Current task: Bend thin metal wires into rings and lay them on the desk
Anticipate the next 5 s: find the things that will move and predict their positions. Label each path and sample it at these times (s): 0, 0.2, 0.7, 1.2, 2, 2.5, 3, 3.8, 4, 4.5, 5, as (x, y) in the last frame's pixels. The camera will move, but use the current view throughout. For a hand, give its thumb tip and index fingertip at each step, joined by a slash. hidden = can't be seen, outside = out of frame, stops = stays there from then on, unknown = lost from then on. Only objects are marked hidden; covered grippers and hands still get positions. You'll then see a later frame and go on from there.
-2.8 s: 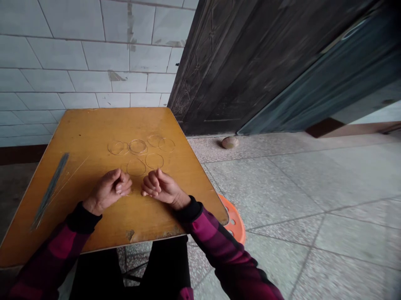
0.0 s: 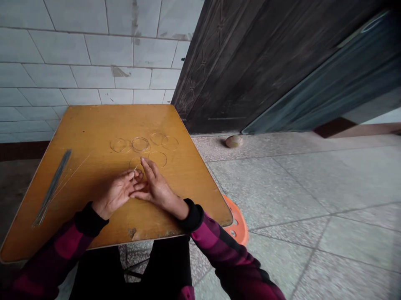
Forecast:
thin metal wire: (140, 176) (141, 177) (140, 176) (143, 175) (138, 176) (137, 175) (139, 171) (140, 177) (142, 178) (139, 191) (142, 193)
left hand: (136, 173)/(134, 174) (136, 174)/(134, 175) (133, 175)/(131, 173) (137, 177)/(136, 177) (133, 174)/(131, 173) (131, 172)/(128, 173) (131, 171)/(129, 172) (130, 176)/(128, 172) (130, 176)/(129, 172) (137, 184)/(137, 186) (137, 183)/(140, 188)
right hand: (131, 194)/(140, 158) (133, 191)/(140, 158) (134, 188)/(138, 163) (133, 193)/(137, 161) (134, 194)/(138, 160) (137, 190)/(138, 161) (136, 188)/(149, 154) (141, 210)/(140, 160) (140, 209)/(140, 161) (141, 182)/(138, 181) (142, 179)/(144, 183)

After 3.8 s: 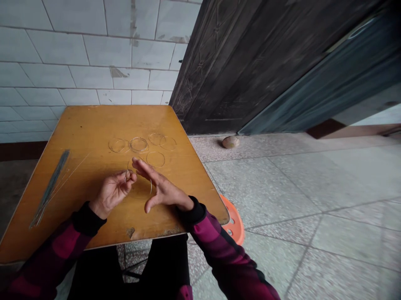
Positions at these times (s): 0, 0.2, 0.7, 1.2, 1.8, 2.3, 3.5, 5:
thin metal wire: (139, 177) (140, 178) (137, 191) (141, 192) (140, 197) (139, 195) (142, 189) (139, 169)
left hand: (128, 176)/(127, 172) (129, 176)/(128, 172) (136, 184)/(136, 186) (136, 183)/(138, 188) (130, 183)/(129, 191) (133, 184)/(132, 191) (135, 205)/(145, 167) (125, 167)/(121, 160)
right hand: (139, 210)/(139, 160) (139, 208)/(139, 161) (140, 182)/(137, 181) (141, 179)/(142, 183) (139, 186)/(137, 184) (143, 184)/(144, 187) (147, 175)/(147, 181) (141, 158)/(141, 159)

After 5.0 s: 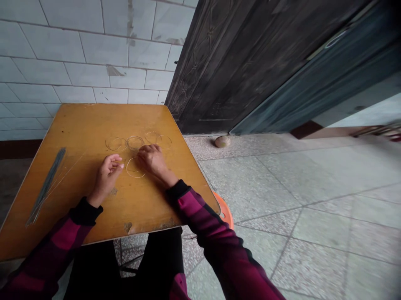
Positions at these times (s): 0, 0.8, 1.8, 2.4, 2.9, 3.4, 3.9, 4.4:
thin metal wire: (64, 175) (64, 175) (69, 175) (72, 174) (83, 163) (117, 161) (122, 170) (127, 169)
left hand: (122, 165)/(119, 157) (126, 175)/(125, 165) unknown
right hand: (138, 155)/(138, 157) (141, 170)/(147, 171) (146, 165)/(149, 168) (145, 166)/(149, 168) (144, 165)/(148, 168) (136, 170)/(133, 166) (133, 189)/(123, 187) (159, 173)/(150, 175)

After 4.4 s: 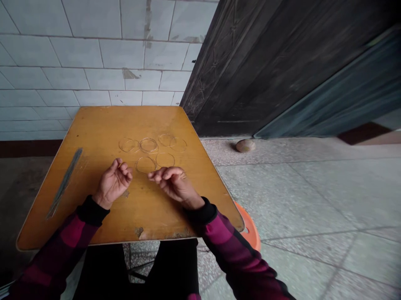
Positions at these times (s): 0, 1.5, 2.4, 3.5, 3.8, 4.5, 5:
thin metal wire: (141, 172) (134, 190) (145, 192) (145, 197) (145, 199) (145, 202) (146, 180)
left hand: (119, 159)/(119, 161) (116, 157)/(116, 164) (129, 169)/(128, 181) (140, 185)/(143, 196) (143, 192)/(143, 203) (143, 197)/(145, 204) (138, 179)/(140, 179)
right hand: (174, 178)/(164, 179) (155, 165)/(154, 167) (161, 169)/(162, 172) (150, 191)/(148, 191) (151, 198)/(146, 193) (151, 191)/(144, 186) (144, 195)/(143, 167)

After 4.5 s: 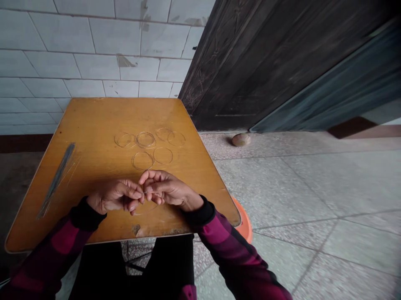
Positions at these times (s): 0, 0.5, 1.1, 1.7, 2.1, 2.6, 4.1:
thin metal wire: (141, 203) (143, 178) (144, 179) (138, 173) (139, 173) (139, 172) (143, 182)
left hand: (139, 196)/(141, 202) (134, 176)/(136, 177) (136, 176)/(136, 177) (128, 169)/(128, 171) (130, 171)/(130, 172) (130, 170)/(129, 172) (137, 180)/(135, 179)
right hand: (148, 189)/(140, 183) (141, 194)/(139, 163) (134, 194)/(138, 161) (138, 193)/(143, 155) (138, 191)/(142, 157) (139, 189)/(142, 157) (143, 189)/(134, 170)

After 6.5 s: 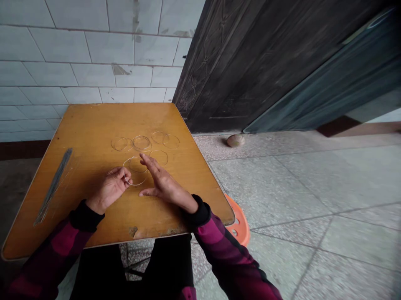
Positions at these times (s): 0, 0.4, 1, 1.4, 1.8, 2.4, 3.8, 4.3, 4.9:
thin metal wire: (135, 171) (137, 175) (136, 177) (140, 180) (141, 177) (142, 180) (141, 171) (140, 167) (138, 168)
left hand: (126, 170)/(124, 175) (127, 172)/(125, 176) (126, 173)/(123, 176) (128, 177)/(124, 181) (128, 177)/(127, 180) (129, 177)/(127, 180) (132, 173)/(132, 172) (135, 175)/(136, 176) (130, 171)/(130, 171)
right hand: (138, 195)/(142, 153) (136, 195)/(140, 153) (140, 203)/(138, 157) (144, 207)/(138, 161) (145, 203)/(140, 162) (157, 188)/(139, 161) (155, 157)/(153, 158) (154, 157)/(149, 156) (145, 165)/(141, 169)

